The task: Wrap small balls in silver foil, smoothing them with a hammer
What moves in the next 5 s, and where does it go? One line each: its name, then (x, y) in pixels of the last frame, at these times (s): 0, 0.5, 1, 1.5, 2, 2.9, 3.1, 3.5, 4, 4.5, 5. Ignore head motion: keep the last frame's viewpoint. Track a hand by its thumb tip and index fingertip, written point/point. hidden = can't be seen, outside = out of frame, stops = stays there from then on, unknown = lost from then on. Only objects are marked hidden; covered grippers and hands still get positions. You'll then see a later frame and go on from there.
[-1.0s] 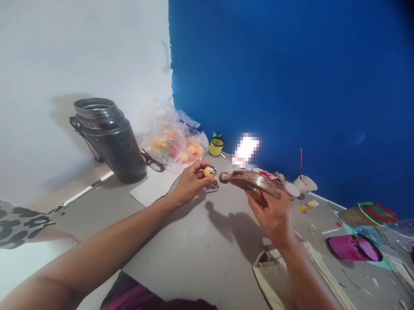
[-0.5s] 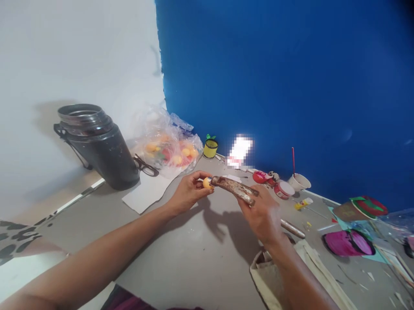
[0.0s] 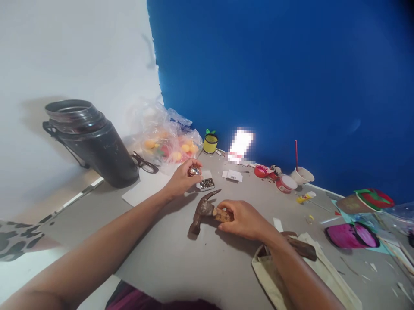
claw hammer with wooden handle: (234, 219) (232, 232) (229, 230) (229, 231) stops
small yellow ball partly covered in silver: (194, 171) (198, 173) (201, 174) (205, 175) (218, 194) (216, 189) (216, 191) (217, 193) (217, 193) (216, 194) (212, 184)
left hand: (203, 178)/(202, 170) (207, 183)/(208, 187) (208, 179)/(206, 185) (212, 180)/(213, 181) (228, 198)/(228, 195) (220, 199)/(222, 185) (222, 201)/(224, 188) (222, 202)/(224, 189) (223, 204)/(224, 189) (223, 206)/(222, 190) (220, 195)/(220, 179)
right hand: (223, 227)/(223, 220) (220, 236)/(218, 233) (216, 240)/(216, 226) (215, 220)/(216, 217) (226, 197)/(229, 195) (227, 193)/(227, 195) (225, 194)/(225, 195) (223, 194)/(224, 197) (223, 195)/(224, 197) (221, 196)/(224, 197) (215, 234)/(219, 219)

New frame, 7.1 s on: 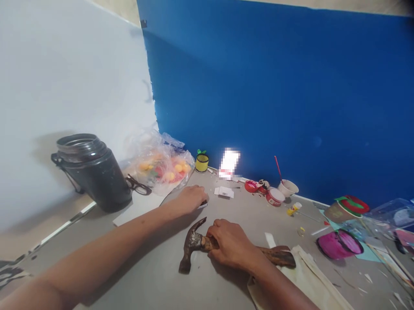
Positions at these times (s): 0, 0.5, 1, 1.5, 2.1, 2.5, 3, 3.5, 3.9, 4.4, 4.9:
small yellow ball partly covered in silver: hidden hidden hidden (206, 205) (210, 209) (214, 207) stops
left hand: (199, 203)/(201, 207) (199, 204)/(201, 208) (201, 197)/(201, 200) (216, 211)/(217, 210) (213, 215)/(217, 204) (218, 212)/(220, 201) (216, 212)/(220, 200) (218, 215)/(220, 202) stops
right hand: (214, 252)/(212, 246) (215, 253)/(211, 244) (214, 251)/(211, 244) (217, 211)/(222, 214) (225, 202)/(227, 207) (226, 205)/(227, 208) (224, 207)/(224, 208) (221, 209)/(222, 210) stops

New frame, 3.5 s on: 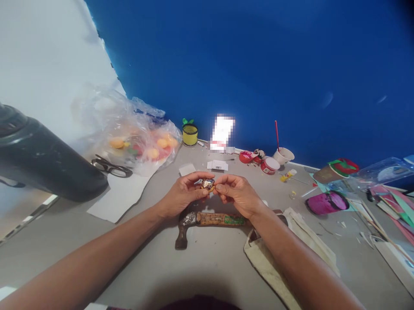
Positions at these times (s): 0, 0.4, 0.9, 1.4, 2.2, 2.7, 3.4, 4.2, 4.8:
claw hammer with wooden handle: (219, 220) (219, 220) (219, 220) (219, 220) (219, 220) (233, 211) (238, 176) (232, 204) (223, 219)
small yellow ball partly covered in silver: (207, 184) (207, 185) (207, 185) (208, 185) (209, 183) (190, 166) (194, 175) (184, 165) hidden
left hand: (212, 193)/(213, 178) (211, 193)/(213, 178) (213, 194)/(213, 177) (213, 194)/(214, 179) (214, 189)/(213, 175) (196, 170)/(194, 160) (202, 176)/(203, 168) (193, 171)/(190, 161) (189, 177)/(192, 182)
right hand: (214, 186)/(216, 186) (214, 187)/(216, 186) (214, 187)/(216, 187) (213, 187)/(216, 187) (215, 185)/(219, 187) (223, 211)/(221, 212) (234, 175)/(232, 177) (220, 206)/(220, 204) (212, 229)/(210, 220)

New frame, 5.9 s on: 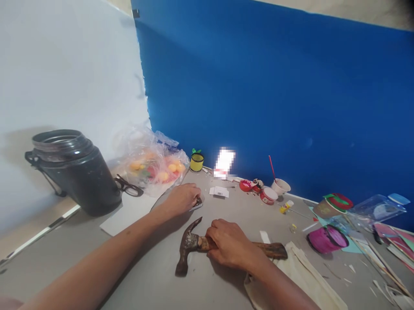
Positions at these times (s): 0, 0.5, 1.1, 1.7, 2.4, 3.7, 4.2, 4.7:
claw hammer with wooden handle: (222, 246) (222, 244) (222, 244) (222, 244) (222, 244) (222, 244) (223, 244) (234, 232)
small yellow ball partly covered in silver: hidden (206, 210) (207, 215) (210, 208) (210, 209) (208, 209) (198, 193) (190, 187)
left hand: (193, 198)/(196, 202) (211, 212)/(213, 212) (212, 217)/(217, 210) (216, 215)/(214, 203) (216, 220)/(215, 207) (215, 213)/(210, 205) (206, 197)/(204, 190) (197, 189)/(197, 180)
right hand: (213, 252)/(212, 246) (214, 209)/(219, 212) (212, 213)/(216, 211) (217, 210)/(217, 209) (215, 212)/(216, 213) (211, 209)/(214, 212) (207, 235)/(211, 228) (225, 232)/(223, 232)

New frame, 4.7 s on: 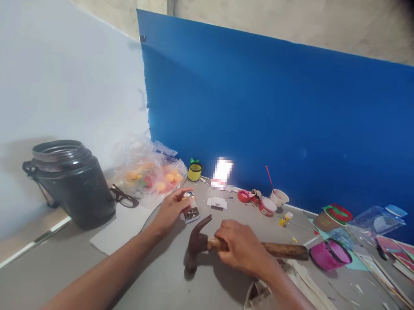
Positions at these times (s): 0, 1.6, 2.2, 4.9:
claw hammer with wooden handle: (233, 246) (228, 262) (223, 263) hidden
small yellow ball partly covered in silver: (188, 197) hidden hidden (197, 216)
right hand: (224, 246)/(221, 246) (208, 270)/(206, 263) (201, 264)/(205, 253) (214, 227)/(209, 230)

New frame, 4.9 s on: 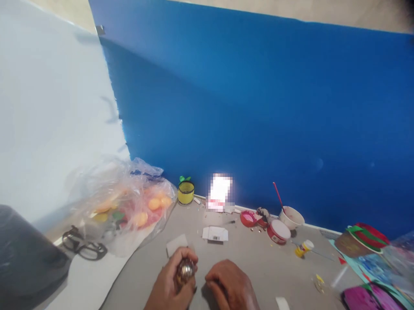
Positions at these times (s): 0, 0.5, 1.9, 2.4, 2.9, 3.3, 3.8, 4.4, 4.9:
claw hammer with wooden handle: hidden outside outside outside outside outside outside (248, 279) (242, 276)
small yellow ball partly covered in silver: (186, 270) (197, 264) (202, 275) (202, 275) (202, 279) (201, 278) (197, 264) (179, 255) (182, 262)
left hand: (200, 271)/(194, 264) (205, 276)/(201, 250) (211, 288)/(208, 262) (211, 288)/(209, 263) (212, 291)/(209, 267) (211, 288)/(208, 266) (207, 276)/(204, 249) (186, 270)/(186, 243) (191, 271)/(188, 247)
right hand: (212, 281)/(206, 286) (215, 271)/(216, 269) (211, 281)/(212, 279) (211, 281)/(213, 280) (209, 284)/(213, 284) (210, 284)/(213, 282) (202, 303)/(212, 296) (234, 280)/(231, 271) (233, 271)/(229, 267)

